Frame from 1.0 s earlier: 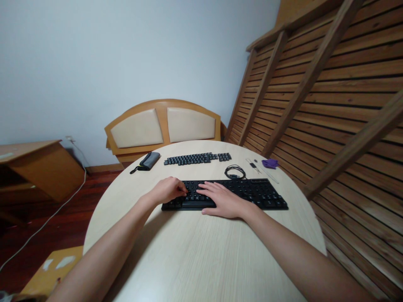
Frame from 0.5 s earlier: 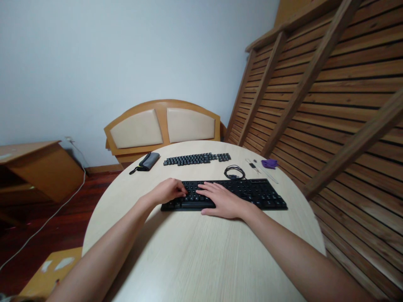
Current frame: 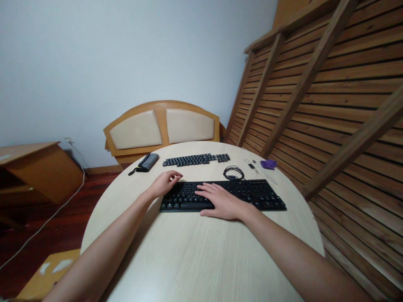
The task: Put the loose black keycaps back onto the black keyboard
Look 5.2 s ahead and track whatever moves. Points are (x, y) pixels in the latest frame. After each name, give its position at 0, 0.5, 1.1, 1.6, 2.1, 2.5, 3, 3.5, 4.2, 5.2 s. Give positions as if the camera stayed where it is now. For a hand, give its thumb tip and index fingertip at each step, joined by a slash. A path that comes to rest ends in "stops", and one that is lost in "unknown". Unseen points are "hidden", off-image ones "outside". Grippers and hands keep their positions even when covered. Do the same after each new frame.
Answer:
black keycap: (178, 166) (178, 166) (176, 167) (175, 168) (173, 173) (179, 176) (189, 192) stops
left hand: (181, 177)/(183, 178) (176, 170)/(179, 163) (173, 171)/(177, 165) (174, 172)/(177, 169) (175, 173)/(176, 173) (183, 180)/(180, 177) (188, 195)/(193, 194) (189, 195)/(194, 196) (188, 195)/(192, 197) (188, 195)/(190, 196)

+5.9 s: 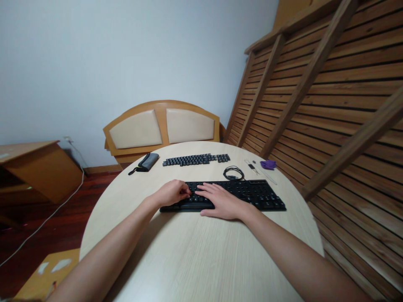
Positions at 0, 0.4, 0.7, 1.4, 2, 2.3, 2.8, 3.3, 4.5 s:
black keycap: (181, 164) (181, 164) (181, 164) (181, 166) (192, 185) (194, 191) stops
left hand: (188, 196)/(190, 198) (186, 179)/(187, 177) (179, 171)/(181, 162) (179, 171)/(181, 166) (192, 187)/(194, 185) (193, 192)/(198, 189) (193, 195)/(196, 194) stops

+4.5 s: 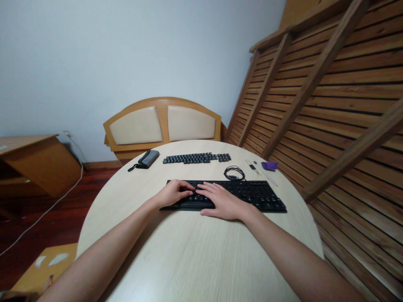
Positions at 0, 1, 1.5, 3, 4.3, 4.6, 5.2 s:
black keycap: (186, 163) (186, 163) (186, 163) (185, 163) (199, 191) stops
left hand: (193, 193)/(196, 192) (193, 193)/(195, 195) (194, 193)/(195, 194) (185, 167)/(186, 160) (198, 193)/(202, 191) stops

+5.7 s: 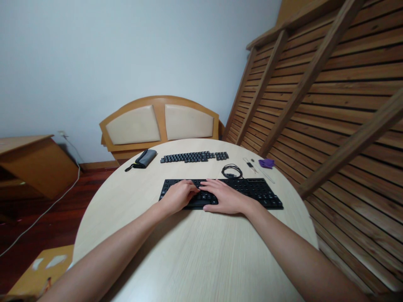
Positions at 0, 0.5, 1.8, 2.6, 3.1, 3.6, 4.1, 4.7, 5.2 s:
black keycap: (186, 161) (186, 161) (186, 161) (186, 161) (186, 161) (186, 159) (187, 164) (196, 181) (197, 189)
left hand: (194, 192)/(200, 194) (195, 193)/(200, 194) (195, 209)/(196, 179) (196, 210)/(196, 180) (198, 210)/(196, 181) (194, 210)/(194, 183) (192, 204)/(193, 184) (190, 186)/(192, 184) (190, 190)/(192, 187)
right hand: (204, 211)/(199, 189) (204, 211)/(198, 190) (203, 209)/(197, 188) (203, 208)/(198, 188) (199, 186)/(199, 185) (188, 162)/(188, 159) (187, 166)/(188, 166) (196, 184)/(194, 184) (198, 193)/(196, 191)

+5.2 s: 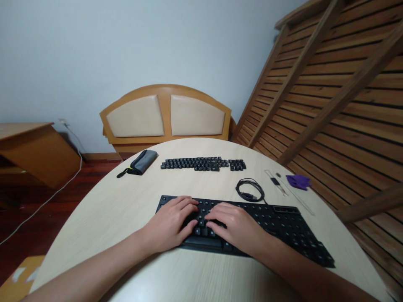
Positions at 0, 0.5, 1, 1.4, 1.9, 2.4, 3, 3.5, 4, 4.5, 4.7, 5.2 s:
black keycap: (196, 169) (196, 169) (196, 169) (196, 169) (196, 169) (196, 169) (196, 169) (196, 169) (204, 192) (219, 213) (219, 214) (218, 221)
left hand: (195, 221)/(199, 214) (196, 224)/(204, 221) (197, 224)/(205, 224) (197, 225)/(204, 224) (199, 230)/(209, 225) (201, 231)/(208, 228) (201, 233)/(209, 225) (201, 233)/(210, 225) (201, 234)/(210, 226) (204, 235)/(210, 226) (204, 235)/(210, 226) (204, 238)/(212, 225)
right hand: (207, 225)/(203, 222) (209, 222)/(205, 221) (209, 222)/(207, 224) (209, 226)/(204, 227) (213, 225)/(209, 231) (213, 225)/(212, 232) (208, 198)/(206, 202) (197, 171)/(197, 169) (208, 194)/(207, 192) (220, 216)/(216, 212) (221, 215)/(216, 211) (221, 224)/(217, 220)

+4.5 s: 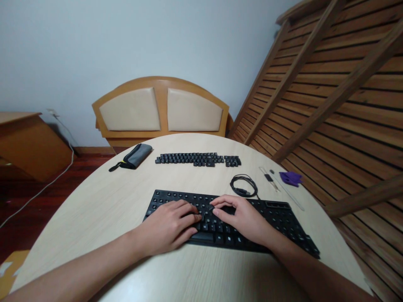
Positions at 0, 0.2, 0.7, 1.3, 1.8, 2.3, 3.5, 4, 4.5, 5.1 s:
black keycap: (212, 207) (212, 208) (211, 215) (209, 217) (209, 217) (209, 217) (208, 216) (208, 217) stops
left hand: (196, 229)/(203, 220) (197, 228)/(203, 220) (196, 232)/(205, 219) (196, 233)/(205, 219) (196, 232)/(205, 219) (195, 232)/(205, 219) (196, 232)/(205, 219) (196, 232)/(205, 220) (198, 237)/(208, 221) (198, 246)/(209, 221)
right hand: (213, 210)/(209, 206) (214, 209)/(209, 206) (214, 218)/(210, 214) (213, 221)/(208, 216) (214, 220)/(209, 216) (213, 221)/(209, 216) (211, 217)/(207, 215) (211, 220)/(208, 216) stops

